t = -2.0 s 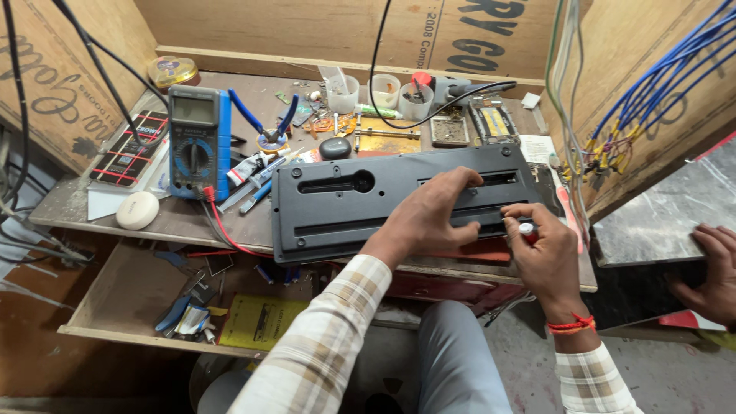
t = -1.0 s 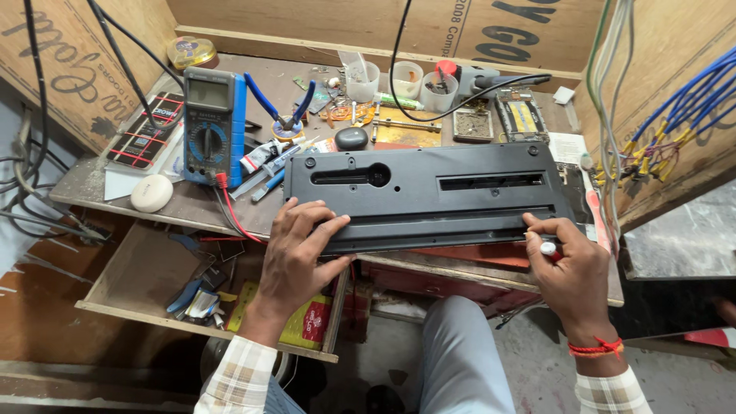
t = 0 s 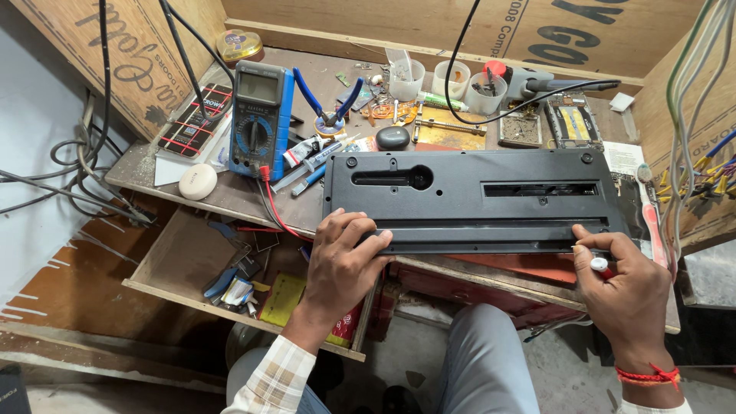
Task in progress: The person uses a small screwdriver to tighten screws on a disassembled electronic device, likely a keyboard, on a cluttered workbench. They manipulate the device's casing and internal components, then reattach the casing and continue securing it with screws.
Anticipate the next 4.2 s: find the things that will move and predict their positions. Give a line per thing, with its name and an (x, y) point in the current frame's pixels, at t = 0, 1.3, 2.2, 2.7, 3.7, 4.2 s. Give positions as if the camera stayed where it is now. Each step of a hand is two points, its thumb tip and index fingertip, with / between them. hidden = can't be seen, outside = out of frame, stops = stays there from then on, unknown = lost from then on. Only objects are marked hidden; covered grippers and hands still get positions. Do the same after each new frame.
black keyboard: (469, 201) (470, 204) (467, 208) (463, 207) (457, 210) (457, 212)
small red screwdriver with white cap: (601, 268) (501, 271) (486, 269) (493, 266) (496, 265) (497, 260)
left hand: (388, 257)/(389, 235) (387, 259)/(387, 244) (394, 265)/(387, 246) (463, 258)/(463, 248) (458, 261)/(459, 251) (458, 262)/(459, 252)
right hand: (580, 246)/(582, 246) (480, 255)/(486, 248) (479, 262)/(475, 256) (488, 264)/(474, 250) (469, 259)/(475, 251) (469, 253)/(478, 245)

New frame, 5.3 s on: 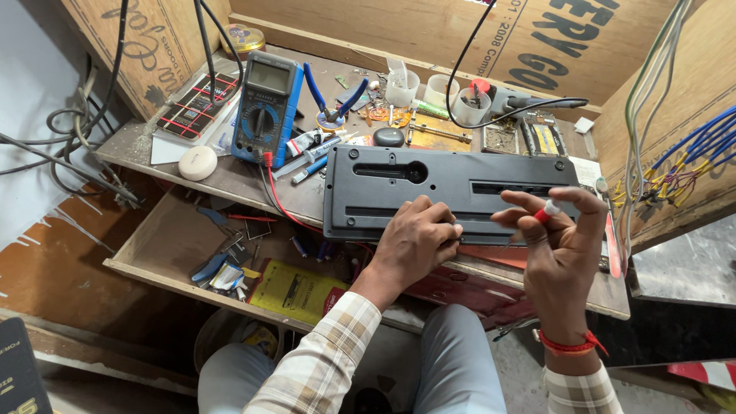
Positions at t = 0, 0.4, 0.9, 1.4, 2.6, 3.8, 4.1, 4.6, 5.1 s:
small red screwdriver with white cap: (541, 217) (514, 224) (499, 230) (498, 227) (495, 226) (487, 219) (482, 220) (486, 218) (491, 216)
right hand: (525, 213)/(551, 199) (504, 220)/(532, 217) (498, 220)/(530, 219) (498, 217)/(530, 218) (497, 217)/(529, 220) (486, 212)/(514, 207) (478, 217)/(504, 210) (484, 223)/(503, 216) (479, 209)/(510, 209)

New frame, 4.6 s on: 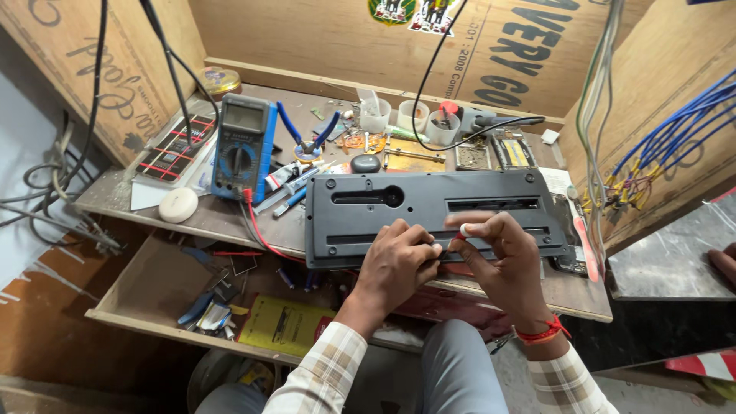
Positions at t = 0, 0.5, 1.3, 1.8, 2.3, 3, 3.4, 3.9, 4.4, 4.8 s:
small red screwdriver with white cap: (457, 239) (462, 236) (455, 233) (461, 239) (453, 236) (464, 230) (466, 229) (469, 231) (471, 234) (471, 238)
left hand: (437, 265)/(436, 251) (434, 265)/(439, 254) (432, 265)/(439, 251) (435, 268)/(439, 252) (433, 266)/(439, 251) (421, 254)/(442, 239) (419, 251)/(435, 236) (423, 252)/(435, 237) (420, 259)/(437, 248) (424, 266)/(432, 257)
right hand: (455, 244)/(472, 236) (451, 230)/(478, 228) (448, 241)/(464, 228) (453, 232)/(479, 231) (448, 245)/(464, 233) (456, 228)/(478, 218) (458, 229)/(480, 217) (462, 230)/(484, 218) (464, 230)/(486, 219) (465, 236)/(488, 225)

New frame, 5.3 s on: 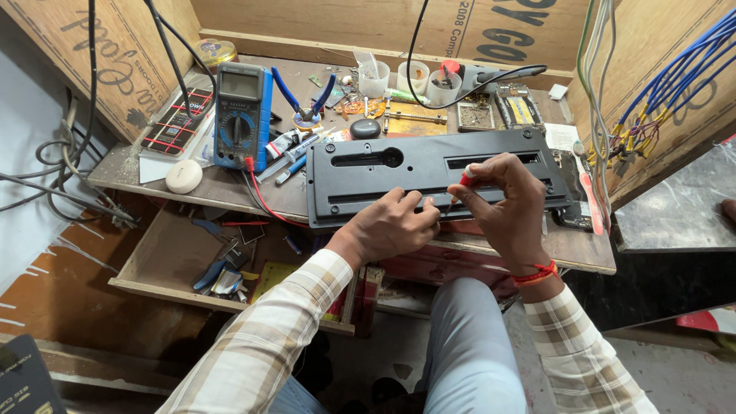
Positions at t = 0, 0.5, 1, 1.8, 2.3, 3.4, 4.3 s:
small red screwdriver with white cap: (461, 187) (463, 182) (455, 182) (445, 184) (447, 186) (461, 183) (462, 181)
left hand: (427, 221)/(421, 217) (425, 223)/(421, 221) (425, 221)/(420, 219) (423, 221)/(414, 223) (413, 221)/(406, 222) (424, 221)/(422, 218) (422, 221)/(422, 217)
right hand: (452, 185)/(475, 172) (456, 178)/(478, 168) (448, 186)/(469, 174) (437, 192)/(453, 177) (445, 196)/(460, 187) (451, 172)/(477, 170) (450, 175)/(476, 173)

